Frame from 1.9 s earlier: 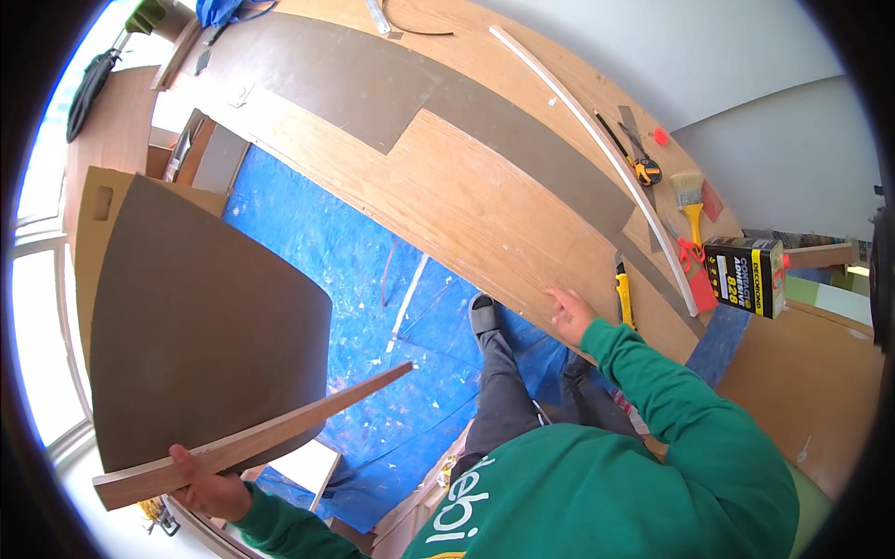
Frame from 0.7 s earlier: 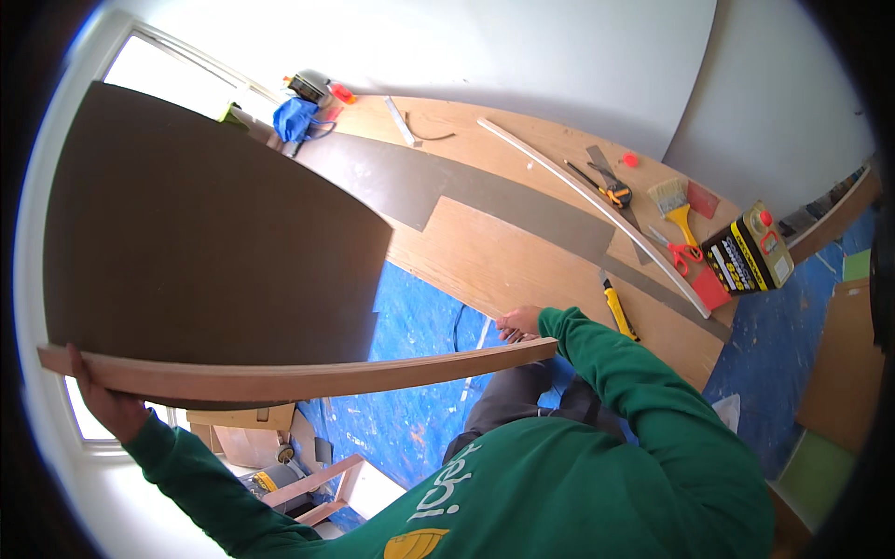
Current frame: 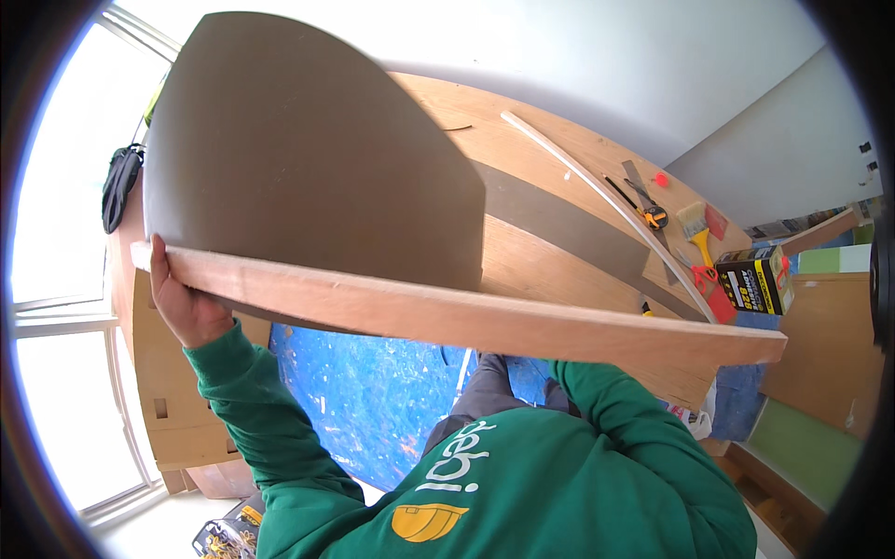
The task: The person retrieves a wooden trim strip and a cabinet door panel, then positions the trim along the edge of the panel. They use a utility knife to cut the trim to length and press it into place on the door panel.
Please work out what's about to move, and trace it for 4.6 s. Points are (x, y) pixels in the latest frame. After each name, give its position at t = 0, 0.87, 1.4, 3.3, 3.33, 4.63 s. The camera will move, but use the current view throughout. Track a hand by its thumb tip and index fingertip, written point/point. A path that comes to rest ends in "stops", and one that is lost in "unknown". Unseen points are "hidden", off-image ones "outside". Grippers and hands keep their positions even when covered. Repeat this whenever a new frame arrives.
long wooden trim strip: (413, 310) (492, 89) (396, 196) (451, 296) (450, 294) (480, 310)
grey-brown notched laminate panel: (322, 182) (355, 170) (413, 134) (468, 240) stops
left hand: (151, 242)/(172, 221) (107, 78)/(143, 70) (191, 155)/(209, 139) (374, 251)/(372, 273) (374, 250)/(371, 272) (333, 265)/(341, 242)
right hand: (507, 307)/(491, 312) (471, 242)/(441, 254) (621, 290)/(619, 285) (580, 351)/(585, 337) (578, 350)/(584, 336) (601, 363)/(605, 344)

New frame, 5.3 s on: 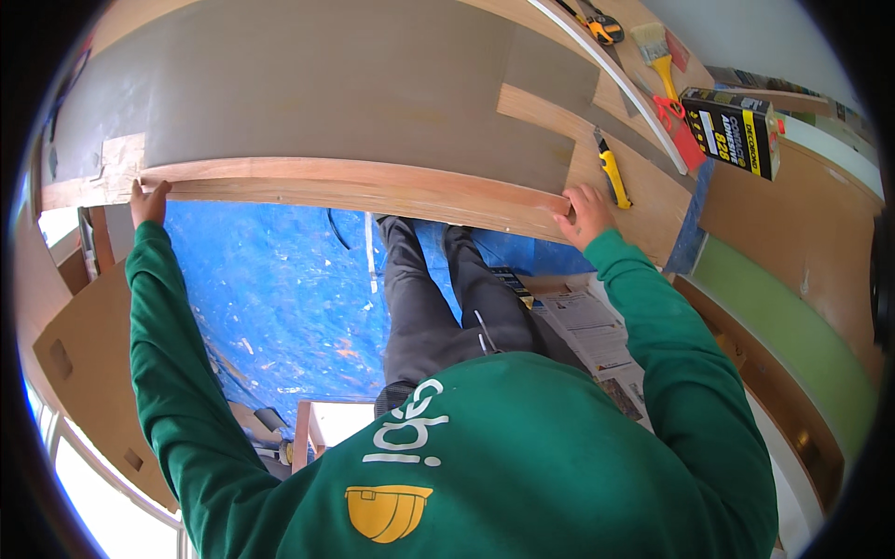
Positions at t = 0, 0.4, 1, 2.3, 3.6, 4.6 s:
long wooden trim strip: (350, 172) (345, 170) (332, 160) (319, 337) (331, 173) (338, 150)
left hand: (164, 183)/(140, 174) (161, 185)/(145, 174) (152, 177)/(146, 168) (372, 294)/(372, 282) (240, 199)/(211, 185) (242, 165)/(245, 145)
right hand: (562, 216)/(567, 196) (566, 217)/(572, 199) (570, 214)/(575, 192) outside (595, 261)/(609, 229) (569, 204)/(573, 186)

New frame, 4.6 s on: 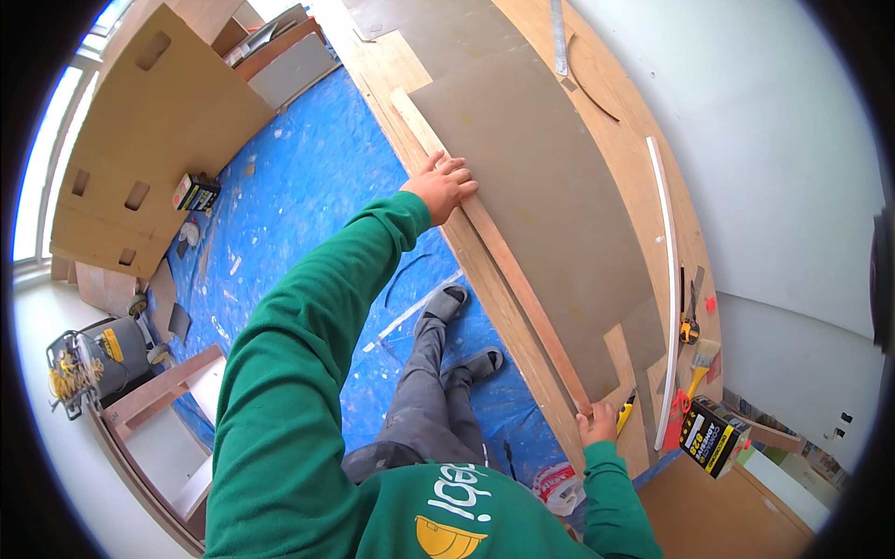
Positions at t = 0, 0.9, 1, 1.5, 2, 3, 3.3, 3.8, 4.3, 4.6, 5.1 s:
long wooden trim strip: (506, 263) (513, 283) (509, 279) (507, 280) (507, 281) (504, 268) (493, 242) (479, 216) stops
left hand: (455, 197)/(470, 189) (450, 200)/(469, 184) (448, 197)/(469, 181) (447, 196)/(468, 180) (445, 197)/(468, 180) (453, 203)/(472, 186) (458, 211)/(476, 190) (455, 147)/(411, 124) stops
right hand: (581, 418)/(593, 410) (576, 419)/(590, 409) (575, 419)/(588, 409) (573, 421)/(585, 412) (572, 421)/(584, 414) (573, 390)/(591, 374) (507, 282)/(522, 250) (498, 273)/(513, 238) stops

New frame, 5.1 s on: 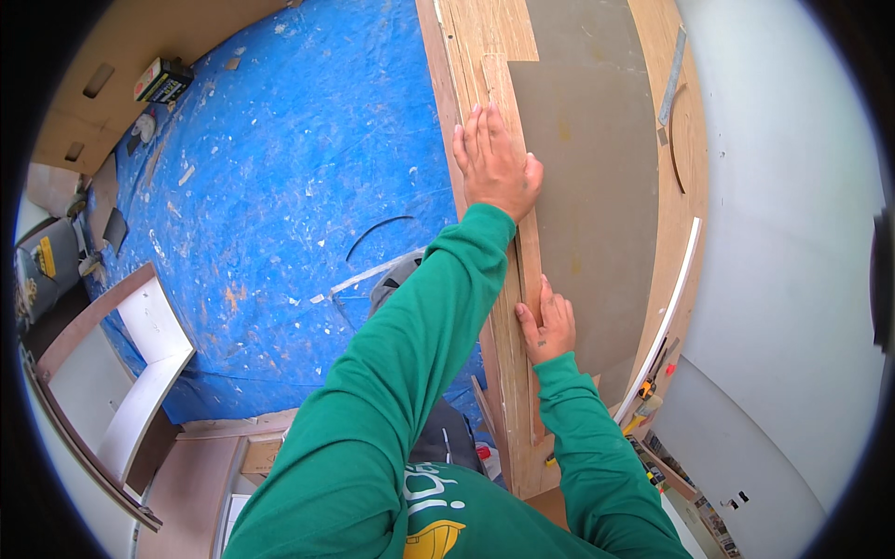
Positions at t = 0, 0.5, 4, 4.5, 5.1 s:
long wooden trim strip: (529, 242) (530, 241) (508, 315) (522, 310) (529, 262)
right hand: (521, 308)/(545, 275) (521, 307)/(546, 274) (527, 444)/(538, 437) (549, 417)/(563, 401) (522, 351)/(547, 321)

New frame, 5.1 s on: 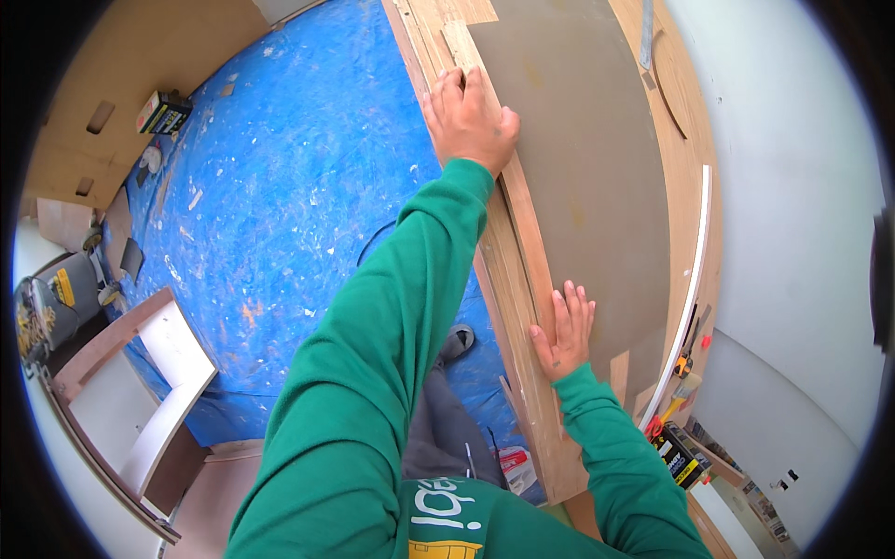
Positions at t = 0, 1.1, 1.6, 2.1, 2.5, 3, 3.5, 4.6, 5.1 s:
long wooden trim strip: (526, 224) (523, 215) (526, 219) (526, 233) (523, 262) (486, 286) (455, 257) (459, 213) (500, 226)

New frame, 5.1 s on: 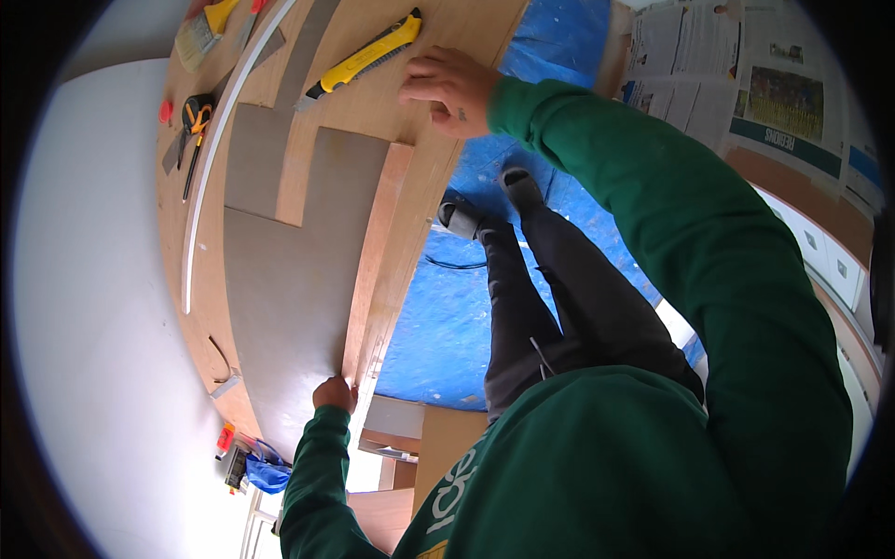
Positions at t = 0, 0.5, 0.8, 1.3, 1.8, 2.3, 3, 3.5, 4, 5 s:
long wooden trim strip: (364, 286) (358, 280) (356, 277) (358, 278) (358, 310) (358, 310) (362, 347) (363, 343) (353, 355) (354, 338)
left hand: (355, 389)/(341, 389) (351, 392)/(331, 390) (351, 392)/(331, 390) (354, 391)/(333, 390) (355, 390)/(338, 390) (355, 389)/(344, 391) (357, 382)/(359, 381) (366, 375)/(366, 373) (362, 359)/(334, 389) (363, 315)/(348, 373)
right hand: (440, 108)/(409, 99) (415, 142)/(390, 143) (409, 145)/(391, 143) (407, 151)/(388, 145) (420, 155)/(393, 139) (417, 166)/(399, 139) (390, 365)/(386, 362) (403, 340)/(398, 330) (399, 339)/(392, 327) (388, 330)/(382, 324)

